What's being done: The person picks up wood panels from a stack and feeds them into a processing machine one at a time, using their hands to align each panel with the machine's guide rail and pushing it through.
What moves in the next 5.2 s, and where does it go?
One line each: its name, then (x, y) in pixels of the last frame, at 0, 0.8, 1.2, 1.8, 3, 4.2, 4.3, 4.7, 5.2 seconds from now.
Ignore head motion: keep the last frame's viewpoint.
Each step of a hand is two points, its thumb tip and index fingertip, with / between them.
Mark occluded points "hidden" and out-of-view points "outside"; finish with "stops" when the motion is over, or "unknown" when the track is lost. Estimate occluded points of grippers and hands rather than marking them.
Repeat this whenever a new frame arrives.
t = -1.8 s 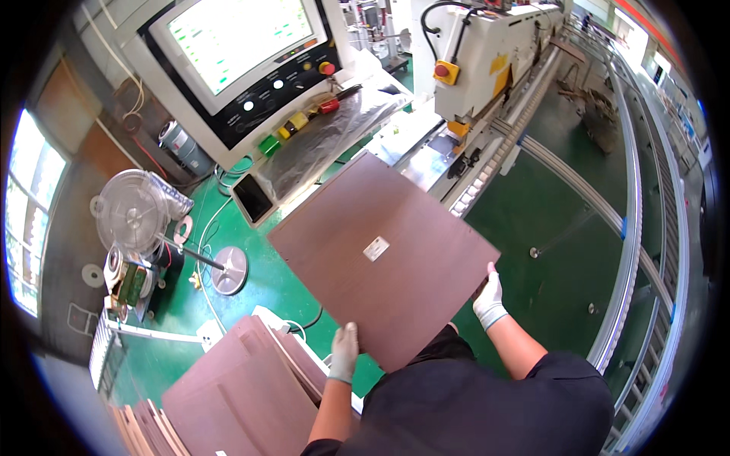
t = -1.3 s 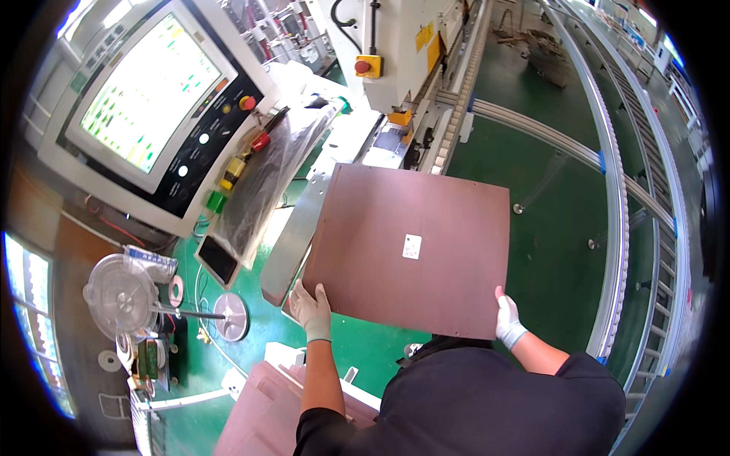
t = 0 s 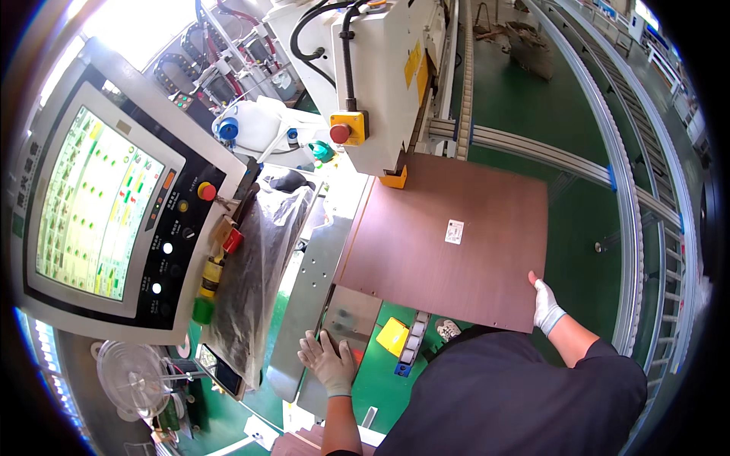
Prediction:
small square brown wood panel: (451, 236) (483, 150) (515, 125) stops
left hand: (344, 343)/(323, 333) (340, 343)/(319, 333) (330, 348)/(312, 340) outside outside outside outside outside outside
right hand: (531, 270)/(517, 278) (531, 226)/(530, 232) (392, 363)/(392, 350) (392, 325)/(395, 318) (427, 408)/(430, 400) outside/(393, 449) (423, 450)/(413, 435) (378, 451)/(374, 453) (385, 446)/(383, 438)

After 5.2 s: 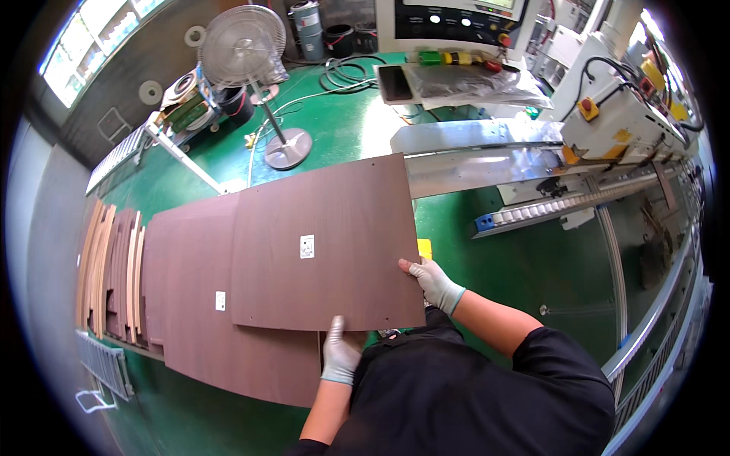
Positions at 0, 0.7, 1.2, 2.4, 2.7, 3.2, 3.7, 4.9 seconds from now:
small brown wood panel with drilled holes: (315, 247) (428, 242) (473, 234) (566, 222) (542, 210) (572, 195) (582, 200) (638, 206)
large square brown wood panel: (214, 301) (214, 301) (214, 301) (214, 301) (214, 301) (214, 301) (214, 301) (229, 308)
left hand: (338, 314)/(350, 304) (295, 314)/(320, 304) (326, 310)/(343, 307) (431, 215)/(429, 230) (421, 196)/(422, 178) (420, 200)/(417, 181) (422, 200)/(417, 180) (279, 392)/(276, 404)
right hand: (400, 260)/(396, 259) (490, 276)/(486, 279) (522, 274)/(519, 286) (508, 328)/(493, 328) (508, 315)/(495, 316) (553, 296)/(542, 296) (591, 287)/(582, 280) (438, 259)/(432, 264)

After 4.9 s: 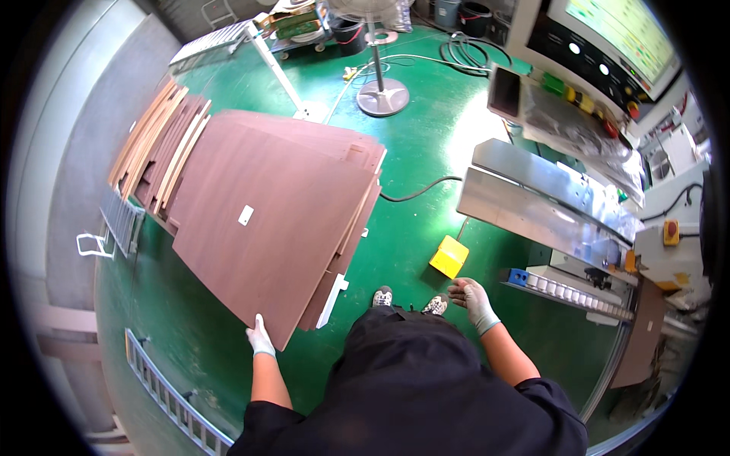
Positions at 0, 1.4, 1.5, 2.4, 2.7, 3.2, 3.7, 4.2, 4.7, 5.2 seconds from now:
large square brown wood panel: (257, 219) (248, 216) (249, 216) (236, 264) (236, 267) (263, 260) (296, 236) (402, 227) (489, 268) (524, 305)
left hand: (258, 313)/(250, 320) (251, 311)/(266, 319) (249, 306)/(264, 314) (265, 365)/(278, 361) (254, 366)/(265, 363) (249, 353)/(259, 354) (233, 318)/(246, 314) (270, 228)/(278, 238) (378, 176)/(376, 181) (478, 195)/(490, 170)
right hand: (461, 280)/(454, 281) (370, 243)/(375, 240) (364, 264)/(370, 261) (338, 206)/(343, 181) (341, 216)/(346, 194) (373, 224)/(390, 230) (426, 239)/(438, 250) (485, 324)/(477, 332) (466, 386)/(456, 383) (433, 394)/(429, 382)

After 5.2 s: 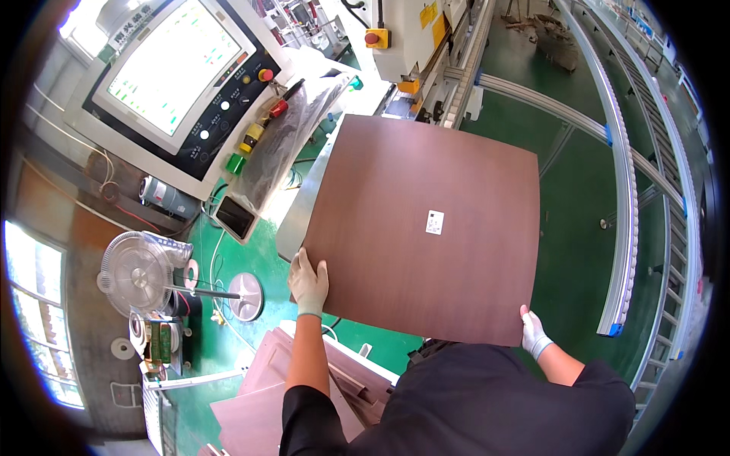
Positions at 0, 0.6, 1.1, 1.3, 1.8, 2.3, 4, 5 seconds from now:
large square brown wood panel: (429, 227) (430, 200) (412, 151) (413, 129) (456, 118) (476, 88) (508, 6) (508, 6)
large brown wood panel with groove: (257, 431) (257, 431) (257, 431) (257, 431) (257, 431) hidden (281, 450) outside
left hand: (322, 263)/(302, 248) (337, 240)/(318, 221) (338, 229)/(324, 214) (346, 210)/(335, 196) (359, 182)/(340, 171) (359, 185)/(338, 170) outside (392, 426)/(407, 424)
right hand: (524, 305)/(513, 307) (523, 316)/(514, 318) (541, 285)/(540, 295) (550, 264)/(552, 276) (563, 209)/(560, 221) (550, 166)/(560, 168) (411, 324)/(409, 321) (378, 380)/(384, 379)

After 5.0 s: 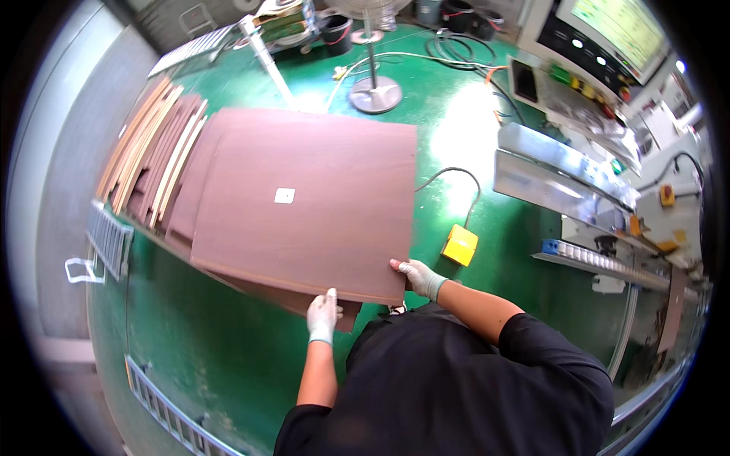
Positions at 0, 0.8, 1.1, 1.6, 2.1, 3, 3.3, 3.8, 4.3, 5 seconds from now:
large brown wood panel with groove: (292, 199) (420, 220) (456, 238) (523, 260) (604, 281) (638, 279) (644, 290) (660, 293) stops
long rectangular brown wood panel: (192, 182) (192, 182) (192, 182) (192, 182) (192, 182) (192, 182) (192, 182) (192, 182) (192, 182) (261, 195)
left hand: (331, 288)/(334, 302) (251, 281)/(262, 278) (259, 280)/(271, 276) (289, 290)/(299, 283) (378, 324)/(390, 319) (457, 310)/(443, 317) (498, 317)/(479, 320) (525, 275)/(536, 240) (530, 266)/(531, 246) (306, 286)/(284, 289)
right hand: (392, 261)/(387, 264) (506, 299)/(500, 294) (516, 314)/(512, 306) (549, 323)/(540, 323) (567, 339)/(559, 330) (595, 335)/(587, 327) (603, 340)/(598, 333) (573, 333)/(566, 319) (588, 338)/(581, 330) (534, 222)/(540, 216)

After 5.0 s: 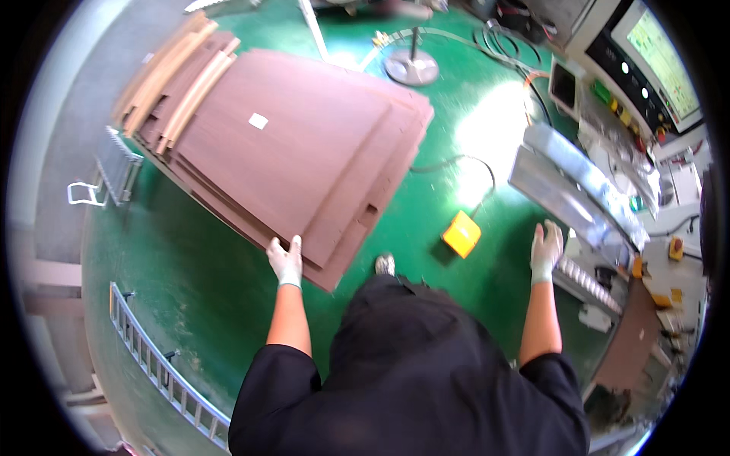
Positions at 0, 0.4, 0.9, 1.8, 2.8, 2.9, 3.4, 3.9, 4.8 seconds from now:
long rectangular brown wood panel: (269, 135) (264, 134) (261, 132) (259, 131) (265, 163) (266, 165) (284, 181) (341, 178) (497, 251)
left hand: (297, 238)/(275, 237) (271, 240)/(277, 246) (269, 231)/(278, 244) (270, 232)/(280, 246) (246, 279)/(253, 272) (244, 281)/(251, 274) (260, 301)/(275, 290) (356, 313)/(368, 306) (358, 282)/(377, 281)
right hand: (539, 225)/(547, 221) (523, 236)/(528, 233) (554, 241)/(557, 246) (554, 240)/(555, 247) (408, 175)/(405, 165) (411, 182)/(408, 173) (434, 200)/(429, 192) (426, 287)/(421, 271) (556, 350)/(549, 345)

